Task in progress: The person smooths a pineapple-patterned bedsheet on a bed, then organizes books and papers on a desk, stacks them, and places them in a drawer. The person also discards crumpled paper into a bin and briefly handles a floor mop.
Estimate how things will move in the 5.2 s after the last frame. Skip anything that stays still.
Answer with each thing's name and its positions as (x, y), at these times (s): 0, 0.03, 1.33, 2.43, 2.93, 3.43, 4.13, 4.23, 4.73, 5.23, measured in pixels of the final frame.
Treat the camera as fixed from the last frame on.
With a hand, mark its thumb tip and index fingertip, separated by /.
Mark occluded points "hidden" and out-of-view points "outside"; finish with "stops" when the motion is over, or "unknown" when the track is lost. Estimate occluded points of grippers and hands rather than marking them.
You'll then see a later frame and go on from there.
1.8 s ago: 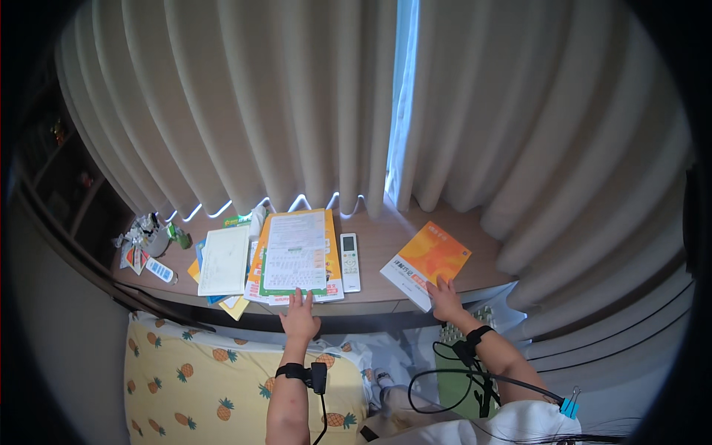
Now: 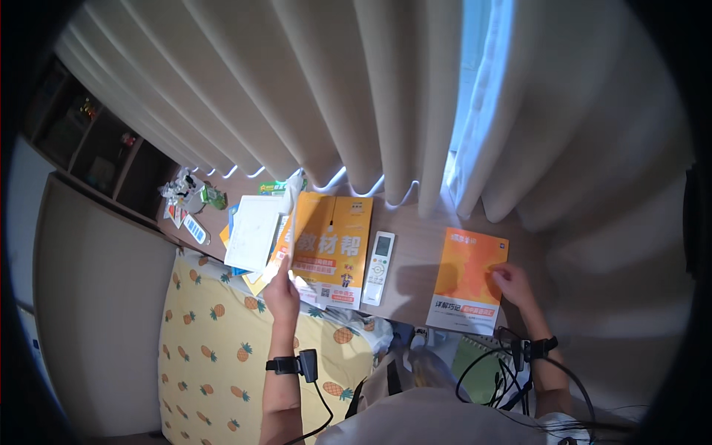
green-bordered study sheet: (291, 231) (300, 221) (440, 250) (419, 243) stops
thick orange study guide: (330, 249) (330, 249) (328, 246) (340, 259) (315, 251) (341, 261) (323, 252) (324, 239) (333, 247) (295, 251)
second thick orange study guide: (281, 243) (281, 243) (281, 243) (281, 243) (294, 286) (317, 249) (326, 215) hidden hidden hidden
left hand: (289, 277)/(290, 259) (292, 280)/(293, 258) (312, 278)/(284, 261) (313, 288)/(314, 279) (295, 261)/(280, 248) (332, 286)/(313, 280) (321, 274)/(317, 262) (308, 265)/(309, 256) (288, 268)/(287, 264) (241, 256)/(236, 264)
right hand: (493, 275)/(493, 269) (487, 272)/(487, 266) (473, 281)/(474, 273) (380, 257)/(388, 252) (351, 275)/(358, 260) (376, 279)/(377, 270) (363, 271)/(362, 257) (369, 260)/(370, 247) (373, 257)/(376, 247) (397, 260)/(398, 257)

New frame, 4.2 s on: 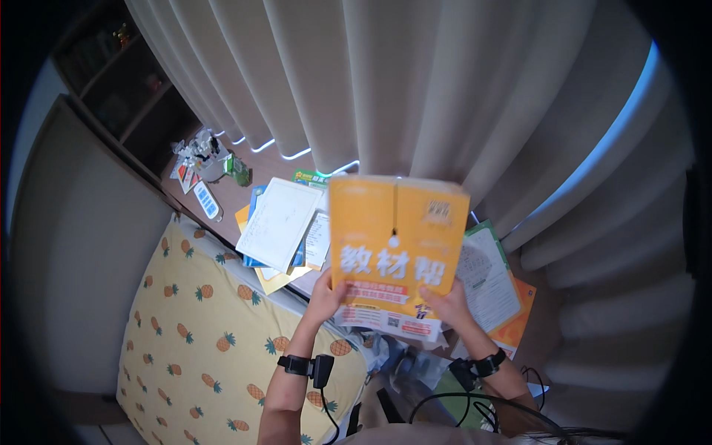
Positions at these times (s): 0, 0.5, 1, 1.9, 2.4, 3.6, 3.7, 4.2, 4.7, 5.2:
thick orange study guide: (394, 259) (391, 266) (348, 260) stops
white notebook with blue workbook: (279, 224) (279, 224) (285, 221) (397, 260) stops
green-bordered sheet with yellow booklet: (316, 234) (316, 234) (316, 234) (316, 234) (302, 222) (256, 197) (256, 200) (262, 208) (246, 244) (442, 265)
left hand: (348, 278)/(348, 267) (312, 271)/(310, 266) (256, 244)/(246, 250) (346, 292)/(346, 284) (293, 246)/(275, 243) (249, 242)/(244, 238) (246, 244)/(242, 240) (263, 260)/(253, 251) (253, 252)/(245, 245) (397, 287)/(400, 273)
right hand: (421, 287)/(424, 273) (413, 281)/(415, 270) (437, 289)/(436, 286) (424, 262)/(428, 246) (444, 267)/(462, 240) (407, 275)/(412, 248) (403, 274)/(408, 247) (316, 221)/(317, 203) (306, 245)/(305, 235) (505, 285)/(514, 279)

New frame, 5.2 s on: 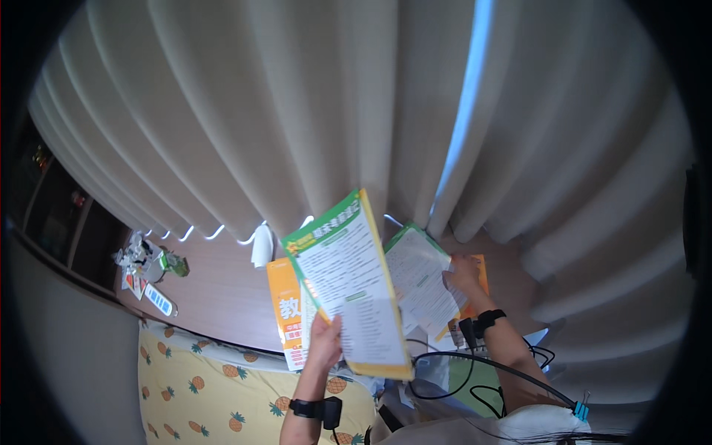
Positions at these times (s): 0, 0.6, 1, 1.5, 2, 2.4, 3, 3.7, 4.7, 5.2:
thick orange study guide: (288, 309) (288, 309) (288, 309) (288, 309) (288, 309) (288, 309) (288, 309) (273, 273) (292, 322) hidden
second thick orange study guide: hidden hidden hidden hidden hidden hidden hidden (273, 263) (289, 315) hidden
white notebook with blue workbook: (308, 311) (308, 311) (308, 311) (364, 286) (372, 281) (338, 290) (319, 306) (288, 314) (305, 334) (401, 308)
green-bordered sheet with yellow booklet: (352, 285) (448, 279) (394, 271) (324, 302) (311, 304) (284, 277) (284, 277) (261, 290) (312, 328) (404, 229)
salmon-colored Chinese textbook: hidden hidden hidden hidden hidden hidden hidden (272, 234) (318, 270) (318, 270)
left hand: (340, 315)/(338, 301) (415, 310)/(405, 295) (346, 306)/(332, 292) (292, 326)/(280, 319) (284, 328)/(273, 321) (270, 314)/(284, 310) (293, 324)/(291, 321) (279, 341)/(264, 317) (288, 333)/(262, 310) (356, 307)/(346, 295)
right hand: (450, 265)/(456, 255) (473, 298)/(475, 280) (408, 306)/(407, 289) (365, 306)/(378, 287) (384, 283)/(393, 271) (367, 294)/(375, 281) (342, 327)/(361, 309) (338, 321)/(346, 292) (336, 322)/(341, 284) (412, 288)/(417, 268)

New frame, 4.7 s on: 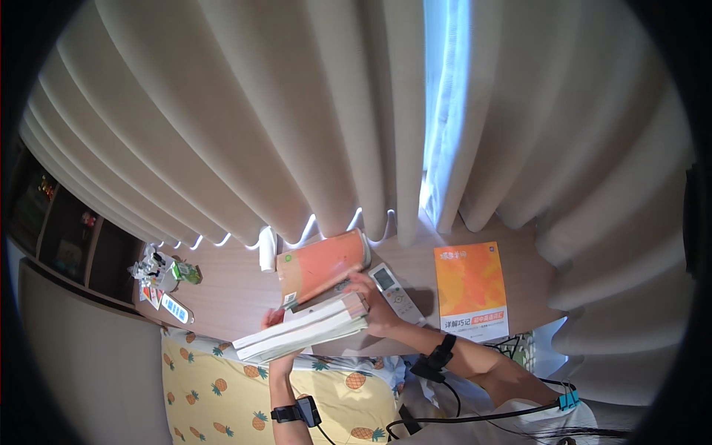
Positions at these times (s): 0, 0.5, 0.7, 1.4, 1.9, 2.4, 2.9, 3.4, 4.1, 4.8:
thin orange and white booklet: (471, 293) (471, 293) (471, 293) (485, 277) (494, 267) (560, 259) (468, 305) (461, 297) (461, 297) hidden
white notebook with blue workbook: (309, 339) (398, 311) (452, 308) (480, 306) (467, 305) (472, 301) (504, 270) (504, 270) hidden hidden
green-bordered sheet with yellow booklet: (311, 335) (393, 233) (458, 240) (494, 242) (482, 240) (484, 239) (475, 242) (475, 242) (475, 242) hidden
salmon-colored Chinese textbook: (323, 267) (323, 267) (323, 267) (323, 267) (323, 267) (323, 267) (323, 267) (319, 273) (492, 298) (472, 291)
left hand: (299, 336)/(272, 314) (362, 309)/(352, 296) (420, 304)/(415, 295) (453, 304)/(443, 300) (435, 304)/(426, 300) (444, 300)/(433, 296) (377, 292)/(371, 285) (316, 287)/(317, 287) (460, 306)/(467, 292) (453, 323)/(428, 294)
right hand: (344, 323)/(347, 285) (417, 287)/(423, 264) (467, 289)/(468, 277) (503, 283)/(497, 286) (501, 282)/(491, 286) (569, 260)/(567, 252) (498, 299)/(497, 292) (502, 290)/(507, 275) (513, 287)/(506, 274) (494, 287)/(495, 279)

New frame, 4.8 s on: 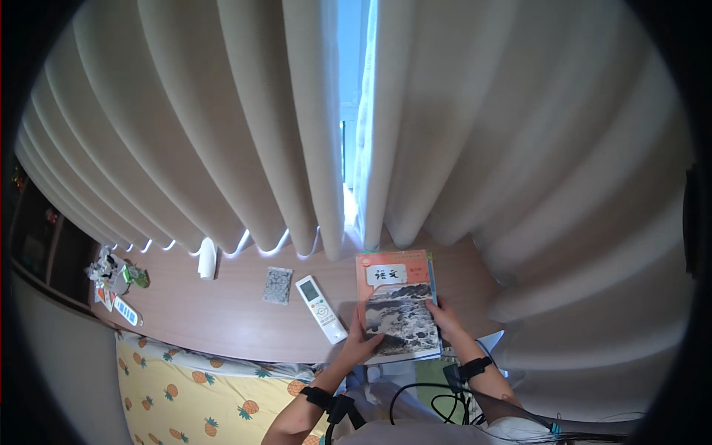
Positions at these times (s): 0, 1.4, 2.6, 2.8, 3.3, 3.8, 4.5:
salmon-colored Chinese textbook: (398, 306) (403, 291) hidden hidden hidden hidden hidden
small green box: (136, 276) (136, 276) (155, 270) (146, 273) stops
white tub of markers: (109, 274) (109, 274) (109, 274) (109, 274) (109, 274) (117, 275) (71, 250)
left hand: (381, 336)/(357, 307) (241, 378)/(239, 371) (161, 274)/(153, 264) (147, 285)/(137, 273) (146, 310)/(126, 310) (138, 289)/(129, 285) (71, 266)/(70, 266)
right hand: (425, 302)/(428, 295) (370, 311)/(366, 288) (171, 278)/(162, 260) (143, 264)/(135, 252) (160, 265)/(153, 257) (172, 263)/(168, 255) (128, 247)/(128, 242)

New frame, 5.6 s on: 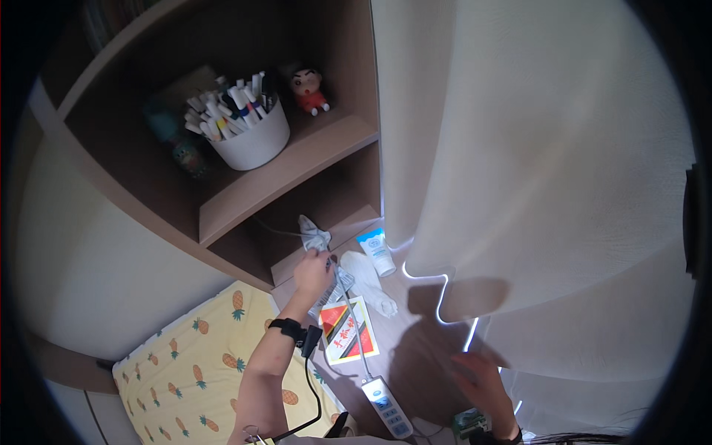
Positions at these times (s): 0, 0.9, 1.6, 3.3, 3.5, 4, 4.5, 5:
white and blue power strip: (387, 408) (387, 408) (387, 408) (389, 410) (367, 322) (283, 245) (278, 240) (278, 240)
crumpled white tissue: (314, 236) (406, 301) (417, 308) stops
white and blue cream tube: (377, 253) (377, 253) (399, 263) (320, 107) stops
silver printed packet: (333, 291) (333, 291) (333, 291) (333, 291) (333, 291) (333, 291) (325, 289) (318, 290)
red, yellow and white packet: (348, 330) (348, 330) (348, 330) (348, 330) (348, 330) (348, 330) (344, 331) (367, 339)
left hand: (331, 266)/(329, 259) (388, 275)/(391, 262) (398, 260)/(380, 246) (391, 409)/(406, 404) (367, 322)/(378, 315) (285, 236)/(288, 234) (325, 290)/(311, 270) (320, 292)/(313, 277)
right hand: (458, 375)/(459, 358) (418, 323)/(420, 306) (407, 340)/(412, 323) (423, 357)/(423, 346) (437, 353)/(437, 345) (427, 359)/(426, 351) (370, 343)/(376, 326) (394, 357)/(397, 356)

